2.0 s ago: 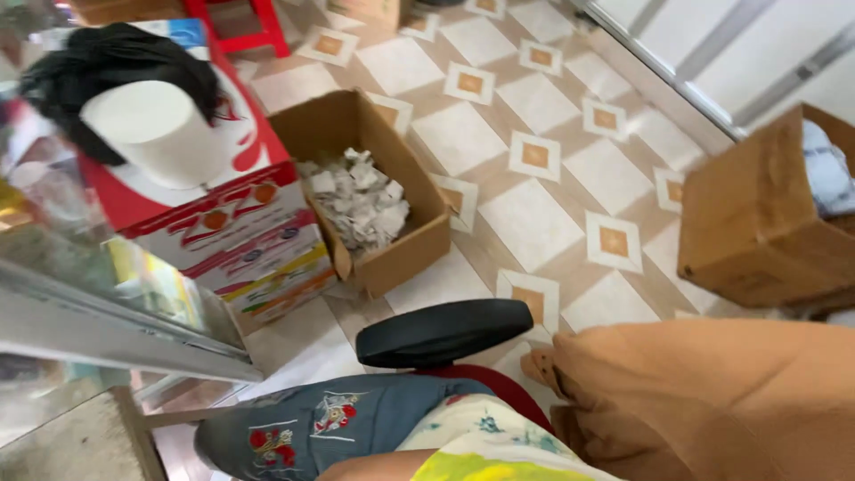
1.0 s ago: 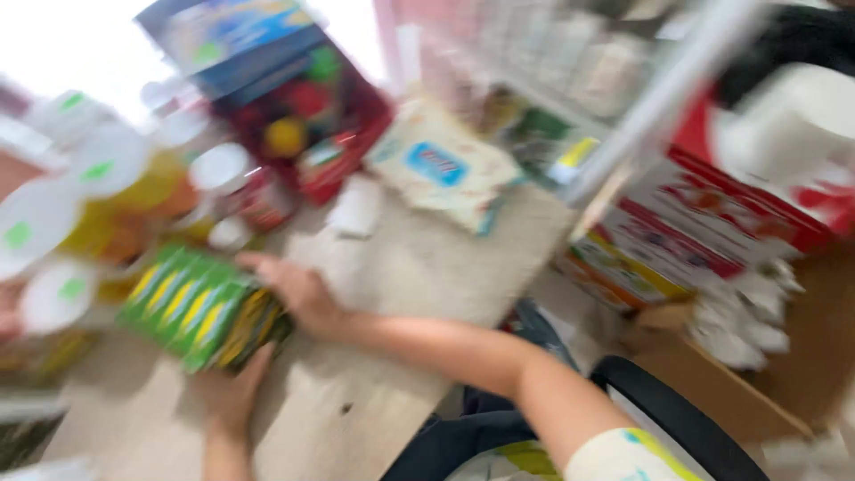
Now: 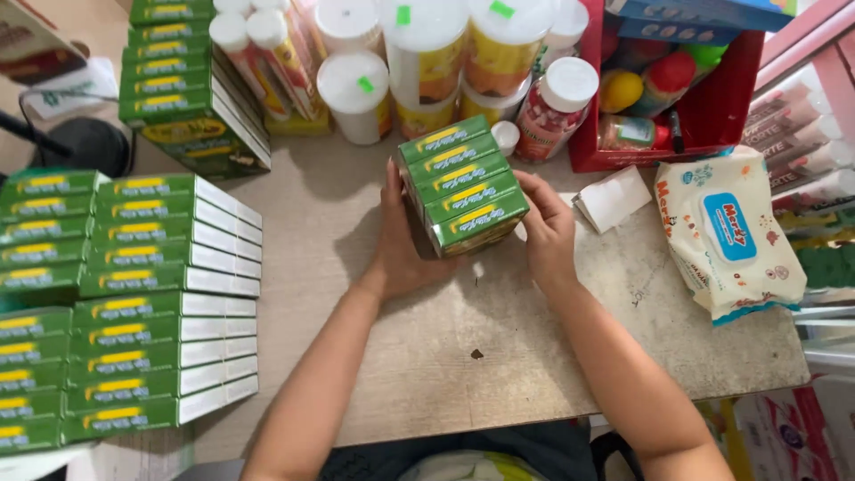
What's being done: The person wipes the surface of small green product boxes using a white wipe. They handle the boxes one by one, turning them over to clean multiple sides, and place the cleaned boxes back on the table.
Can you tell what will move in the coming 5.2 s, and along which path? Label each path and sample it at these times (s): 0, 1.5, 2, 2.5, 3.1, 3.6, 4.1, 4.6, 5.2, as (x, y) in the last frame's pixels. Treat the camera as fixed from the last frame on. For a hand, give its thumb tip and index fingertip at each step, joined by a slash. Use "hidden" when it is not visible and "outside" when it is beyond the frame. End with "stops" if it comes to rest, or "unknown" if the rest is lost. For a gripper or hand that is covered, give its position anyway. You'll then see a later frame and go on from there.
small green product box: (481, 224) (493, 201) (520, 215) (535, 268) (473, 202) (452, 188) (489, 183) (497, 172) (480, 176)
bunch of four green product boxes: (452, 163) (460, 146) (492, 160) (521, 202) (457, 140) (434, 113) (482, 116) (489, 103) (473, 109)
thin orange rubber band: hidden hidden hidden (525, 192) (579, 173) hidden hidden hidden hidden
left hand: (455, 245)/(408, 167) (471, 235)/(403, 154) (488, 252)/(433, 162) (502, 267)/(473, 188) (467, 241)/(406, 146) (442, 221)/(377, 127) (476, 217)/(428, 114) (483, 222)/(427, 121) outside
right hand: (521, 198)/(506, 180) (492, 228)/(505, 235) (510, 230)/(540, 207) (564, 207)/(573, 214) (622, 166)/(599, 173) (565, 175)/(552, 172) (554, 175)/(540, 172) (586, 159)/(557, 165) (532, 182)/(538, 181)

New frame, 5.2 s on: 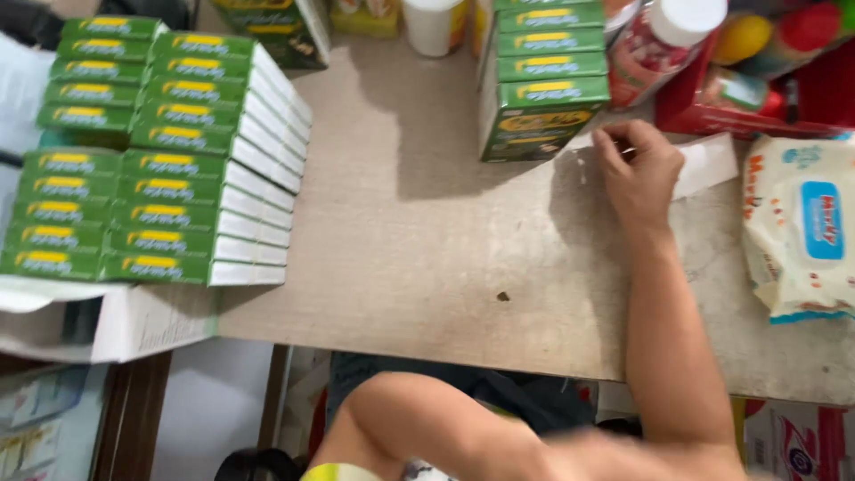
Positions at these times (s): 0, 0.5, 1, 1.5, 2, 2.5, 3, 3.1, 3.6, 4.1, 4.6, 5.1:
folded white wipe: (705, 163) (705, 163) (705, 163) (705, 163) (705, 163) (705, 163) (705, 163) (705, 163) (705, 163) (705, 163) (688, 158) (671, 154)
right hand: (597, 136)/(604, 135) (597, 133)/(602, 132) (600, 135)/(607, 132) (619, 141)/(615, 130) (622, 134)/(625, 128) (588, 140)/(594, 114) (574, 149)/(575, 127) (573, 149)/(574, 130) (572, 150)/(573, 132) (580, 148)/(581, 129) (655, 129)/(662, 115) (649, 166)/(674, 169)

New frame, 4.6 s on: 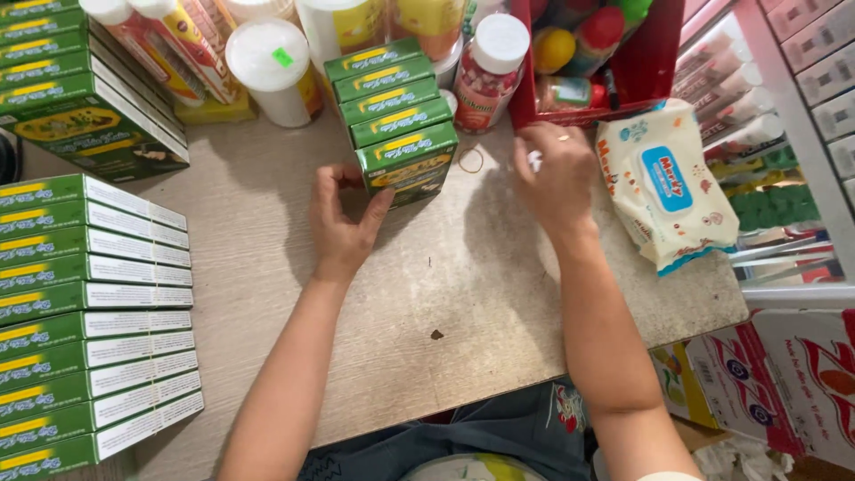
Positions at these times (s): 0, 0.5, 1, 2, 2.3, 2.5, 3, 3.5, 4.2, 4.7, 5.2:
small green product box: (407, 166) (416, 173) (414, 238) (403, 248) (402, 252) (394, 250) (388, 245) (417, 279) (410, 299) stops
folded white wipe: (551, 160) (542, 157) (510, 164) (478, 240) (457, 224) (441, 254) (426, 271) (462, 254) (421, 230) (431, 245) (427, 249)
left hand: (394, 193)/(359, 177) (397, 198)/(360, 185) (390, 227)/(371, 216) (377, 235)/(350, 197) (413, 242)/(399, 203) (436, 259)/(396, 207) (420, 242)/(384, 213) (430, 251)/(423, 237) (410, 241)/(408, 219) (392, 242)/(399, 223) (414, 250)/(407, 215)
right hand: (517, 146)/(519, 133) (528, 172)/(550, 168) (533, 150)/(506, 142) (489, 242)/(463, 216) (475, 238)/(453, 189) (472, 229)/(439, 196) (436, 271)/(410, 210) (483, 235)/(476, 222) (454, 212)/(448, 191) (464, 224)/(446, 211) (462, 225)/(445, 225)

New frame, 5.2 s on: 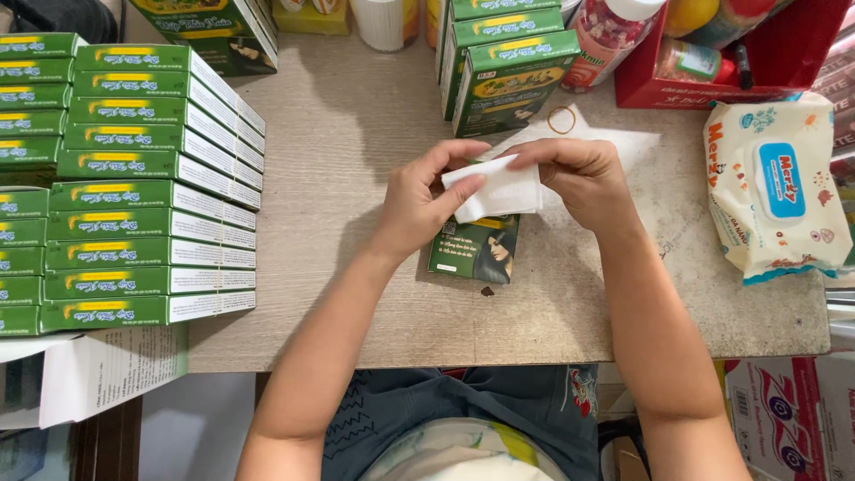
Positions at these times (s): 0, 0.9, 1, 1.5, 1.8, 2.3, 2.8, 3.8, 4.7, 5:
small green product box: (477, 230) (477, 230) (477, 230) (477, 230) (477, 230) (476, 231) (511, 238) (520, 242) (504, 245) (502, 247)
folded white wipe: (494, 188) (474, 168) (470, 169) (529, 178) (502, 209) (487, 240) (510, 239) (484, 259) (503, 259) (536, 238)
left hand: (483, 186)/(483, 148) (460, 163)/(460, 169) (453, 158)/(456, 164) (427, 139)/(493, 175) (443, 153)/(440, 150) (472, 170)/(467, 163) (498, 328)/(500, 195) (488, 300)/(453, 230) (497, 301)/(439, 226) (504, 311)/(445, 226)
right hand: (532, 175)/(517, 169) (495, 201)/(475, 150) (487, 219)/(464, 153) (511, 197)/(510, 156) (533, 214)/(511, 180) (457, 289)/(479, 231) (495, 264)/(511, 227) (469, 293)/(480, 253) (499, 284)/(493, 255) (497, 275)/(526, 224)

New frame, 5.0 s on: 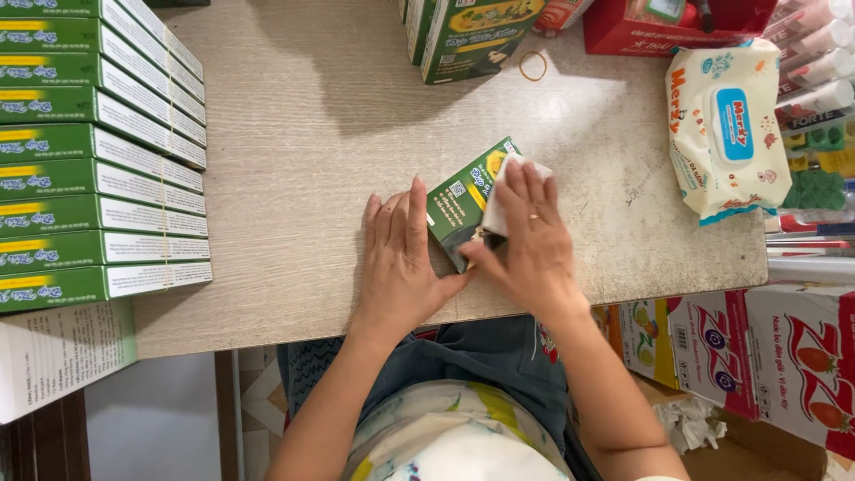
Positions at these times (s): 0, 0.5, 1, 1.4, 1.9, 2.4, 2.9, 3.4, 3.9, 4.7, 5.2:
folded white wipe: (509, 195) (507, 226) (461, 204) (502, 249) (462, 250) (509, 179) (435, 222) (510, 168) (459, 251) (441, 210) (529, 207)
left hand: (478, 272)/(416, 183) (477, 271)/(414, 182) (473, 265)/(419, 183) (472, 273)/(418, 180) (463, 264)/(417, 179) (478, 269)/(423, 177) (447, 247)/(410, 183) (473, 262)/(408, 179) (466, 263)/(409, 181) (453, 257)/(415, 178) (478, 271)/(421, 179)
right hand: (471, 236)/(499, 181) (484, 265)/(485, 226) (437, 256)/(457, 188) (468, 301)/(482, 238) (475, 282)/(453, 243) (489, 207)/(495, 166) (435, 255)/(416, 217) (509, 205)/(499, 162) (469, 278)/(453, 240) (441, 247)/(433, 197) (522, 230)/(514, 190)

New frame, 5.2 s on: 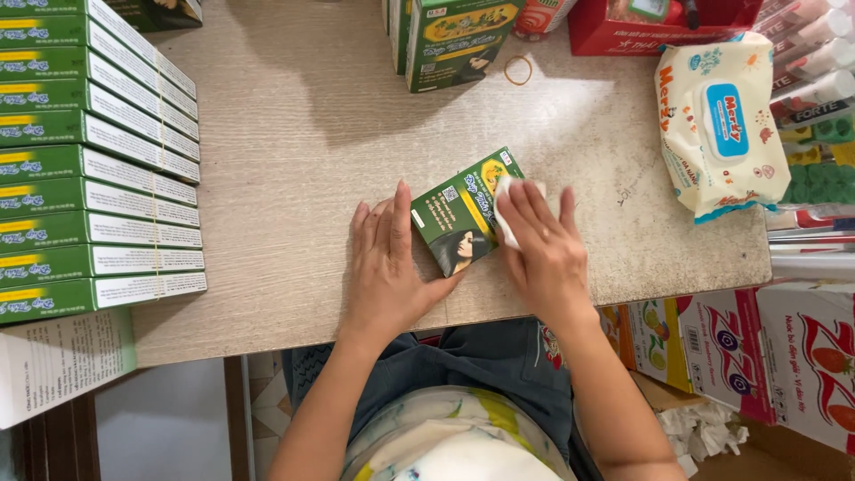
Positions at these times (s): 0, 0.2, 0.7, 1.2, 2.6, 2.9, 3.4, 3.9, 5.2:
small green product box: (473, 210) (473, 211) (479, 210) (489, 208) (497, 200) (503, 211) (499, 205) stops
folded white wipe: (513, 211) (480, 180) (500, 242) (580, 202) (436, 230) (488, 220) (495, 215) (456, 242) (487, 218)
left hand: (464, 275)/(400, 187) (463, 275)/(400, 188) (463, 276)/(399, 185) (474, 271)/(406, 184) (441, 247)/(435, 212) (459, 252)/(450, 211) (465, 245)/(452, 205) (446, 248)/(438, 215) (458, 244)/(445, 203)
right hand: (508, 234)/(497, 194) (471, 212)/(468, 167) (499, 267)/(485, 234) (596, 204)/(571, 184) (454, 247)/(437, 213) (485, 237)/(473, 216) (496, 223)/(492, 200) (458, 254)/(446, 234) (485, 232)/(470, 211)

